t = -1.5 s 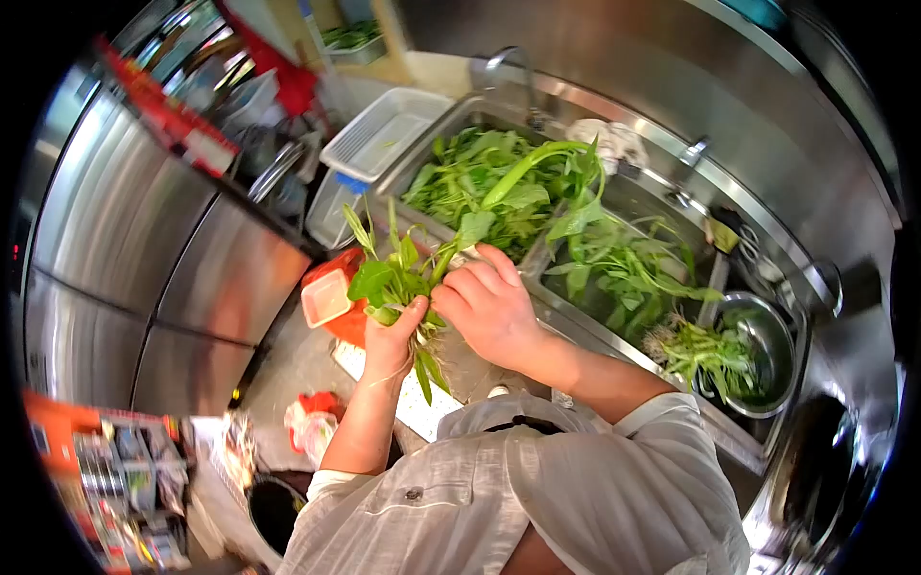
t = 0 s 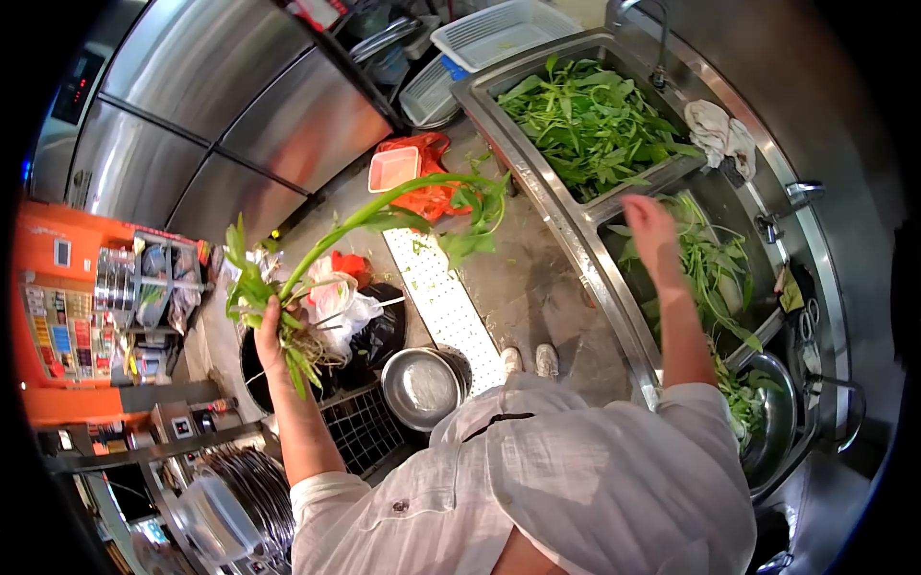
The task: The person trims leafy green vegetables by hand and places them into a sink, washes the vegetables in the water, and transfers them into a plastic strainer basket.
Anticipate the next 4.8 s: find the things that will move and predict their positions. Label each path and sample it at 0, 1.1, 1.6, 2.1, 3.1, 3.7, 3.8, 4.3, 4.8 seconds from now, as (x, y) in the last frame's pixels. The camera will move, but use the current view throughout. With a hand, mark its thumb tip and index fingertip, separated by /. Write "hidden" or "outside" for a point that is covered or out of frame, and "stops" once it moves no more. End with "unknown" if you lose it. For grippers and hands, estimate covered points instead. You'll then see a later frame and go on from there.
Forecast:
water spinach bunch with long thick stem: (295, 280) (345, 265) (427, 260) (393, 248) (445, 282) (584, 281) (574, 274) (584, 274) (588, 268)
left hand: (272, 297)/(283, 294) (322, 274)/(320, 261) (418, 276)/(408, 245) (377, 264)/(369, 241) (423, 291)/(413, 278) (584, 295)/(584, 278) (570, 288)/(573, 271) (578, 293)/(588, 270) (603, 281)/(604, 269)
right hand: (631, 207)/(629, 196) (630, 239)/(615, 244) (713, 231)/(709, 220) (632, 241)/(631, 227) (669, 241)/(663, 226) (750, 254)/(745, 242) (749, 264)/(748, 254) (693, 253)/(686, 254) (686, 261)/(678, 256)

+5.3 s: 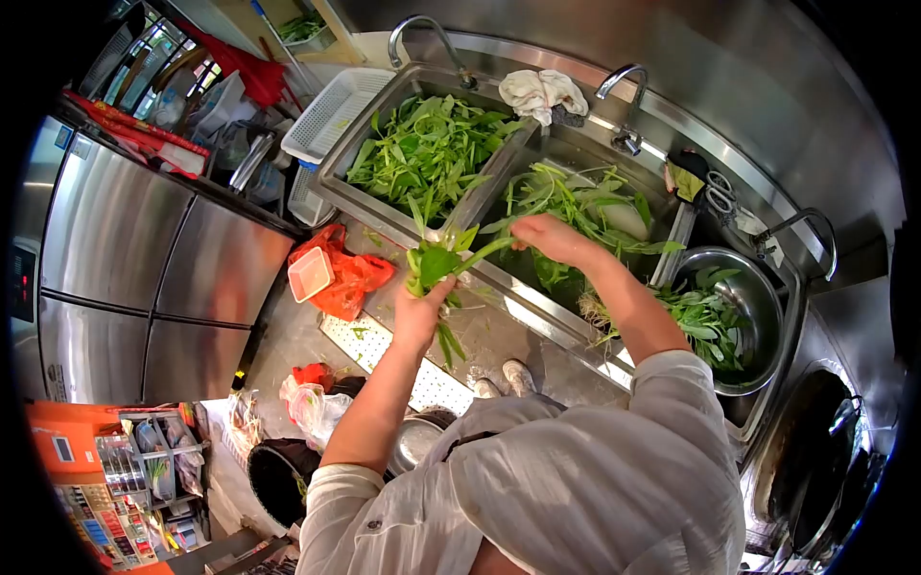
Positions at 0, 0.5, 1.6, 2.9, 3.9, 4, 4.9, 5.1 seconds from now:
water spinach bunch with long thick stem: (440, 269) (449, 261) (267, 477) hidden hidden hidden hidden hidden
thick leafy water spinach stalks: hidden hidden hidden (721, 306) (597, 173) (571, 174) (479, 151) (477, 163)
left hand: (451, 277)/(449, 267) (463, 269)/(462, 255) (238, 469)/(243, 467) (707, 295)/(696, 287) (481, 158)/(489, 182) (457, 166)/(468, 189) (403, 191)/(414, 205) (403, 191)/(413, 207)
right hand: (511, 226)/(510, 239) (501, 247)/(498, 244) (510, 294)/(509, 280) (706, 331)/(709, 332) (647, 204)/(647, 194) (624, 205)/(624, 196) (582, 146)/(580, 147) (538, 162)/(536, 155)

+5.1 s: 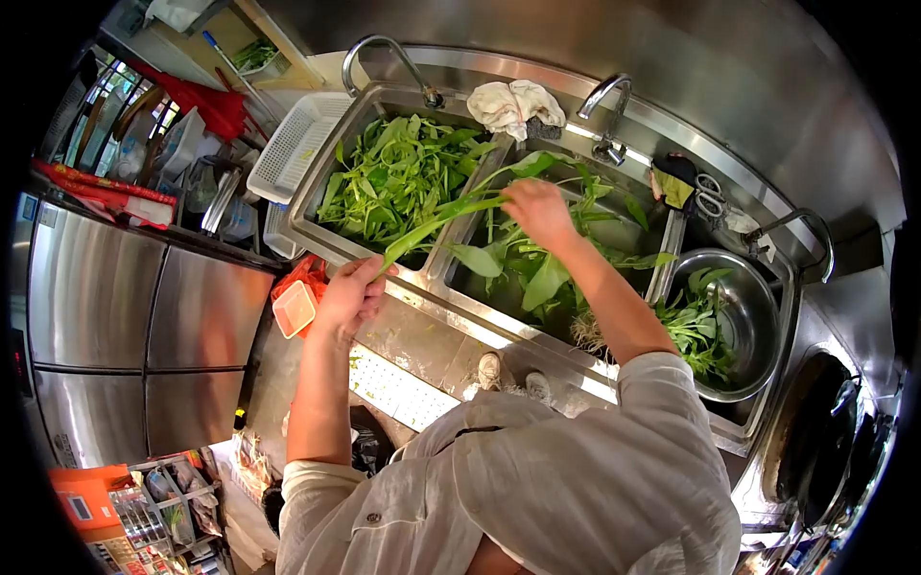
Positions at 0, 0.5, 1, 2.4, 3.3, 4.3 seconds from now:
thick leafy water spinach stalks: (453, 210) (464, 204) (462, 239) (488, 240) (524, 248) hidden
left hand: (377, 257)/(390, 272) (395, 256)/(411, 269) (411, 260)/(423, 274) (469, 249)/(484, 265) (513, 239)/(522, 256) (651, 343)/(646, 334)
right hand: (520, 197)/(516, 188) (558, 178)/(556, 177) (506, 224)/(505, 217) (513, 214)/(509, 216) (534, 251)/(545, 239) (676, 361)/(677, 361)

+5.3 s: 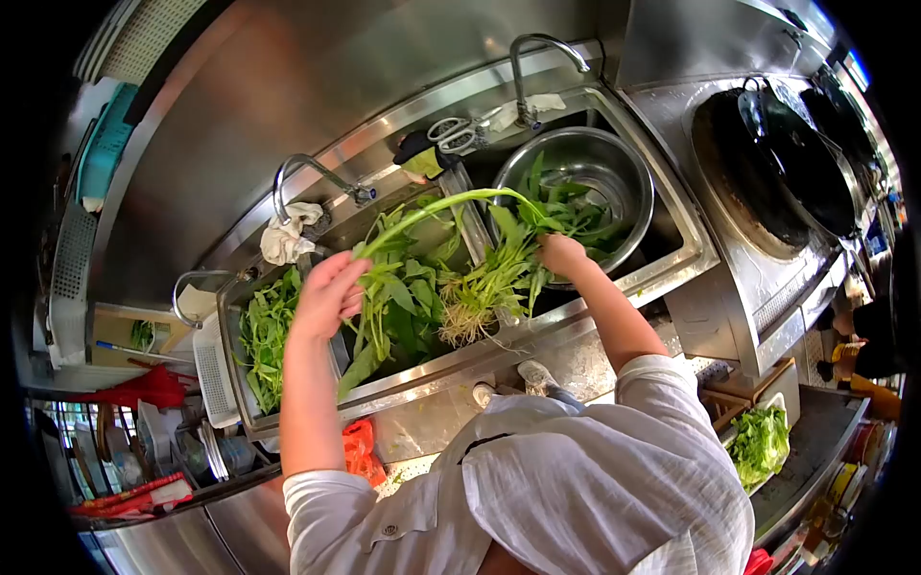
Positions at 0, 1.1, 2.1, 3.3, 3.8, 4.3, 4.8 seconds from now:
long curved water spinach stalk: (453, 198) (258, 319) (280, 338) (306, 349) (326, 322) hidden hidden
left hand: (360, 260)/(368, 266) (223, 390)/(232, 395) (255, 383)/(260, 391) (304, 346)/(305, 357) (338, 317)/(339, 318) (505, 296)/(499, 294) (456, 290)/(456, 286)
right hand: (539, 252)/(541, 243) (315, 270)/(312, 264) (326, 293)/(327, 290) (328, 271)/(331, 275) (376, 267)/(381, 265) (544, 246)/(544, 256) (474, 228)/(489, 240)

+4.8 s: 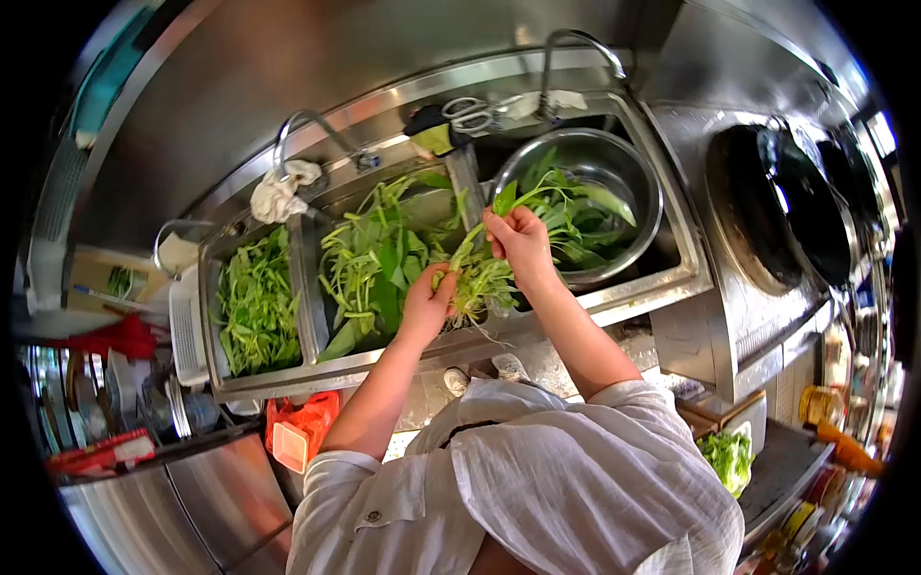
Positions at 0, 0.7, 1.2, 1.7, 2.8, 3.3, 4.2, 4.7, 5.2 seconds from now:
slender water spinach sprig: (497, 218) (335, 276) (315, 304) (317, 323) (306, 286) hidden hidden hidden hidden
water spinach bunch with roots: hidden hidden hidden hidden hidden hidden (465, 211) (302, 250) (241, 312)
left hand: (455, 274)/(455, 270) (321, 318)/(319, 315) (309, 322)/(315, 328) (319, 316)/(317, 320) (307, 276)/(305, 274) (358, 294)/(373, 307) (438, 259)/(421, 247) (299, 294)/(294, 296) (241, 359)/(256, 360)
right hand: (485, 214)/(499, 228) (365, 246)/(361, 245) (333, 261)/(325, 259) (323, 313)/(323, 307) (374, 228)/(371, 210) (531, 233)/(517, 221) (438, 237)/(431, 225) (294, 271)/(294, 263) (258, 334)/(242, 333)

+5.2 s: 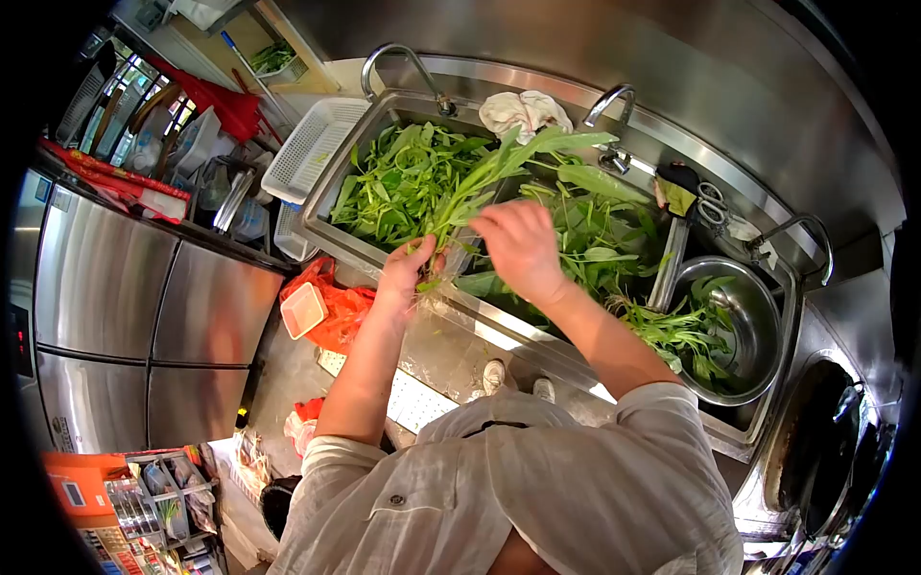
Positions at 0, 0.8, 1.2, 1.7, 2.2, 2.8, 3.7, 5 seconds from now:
water spinach bunch with roots: (472, 194) (470, 174) (480, 175) (477, 209) (496, 207) (514, 212) (486, 243) (588, 275)
left hand: (430, 234)/(442, 247) (425, 216)/(436, 231) (414, 231)/(426, 244) (417, 243)/(425, 262) (434, 245)/(443, 263) (472, 238)/(479, 256) (486, 227)/(489, 241) (608, 286)/(598, 284)
right hand: (494, 234)/(483, 220) (452, 224)/(445, 215) (542, 207)/(537, 188) (540, 198)/(537, 193) (559, 182)/(552, 185) (536, 200)/(531, 206) (588, 190)/(587, 183) (731, 309)/(727, 321)

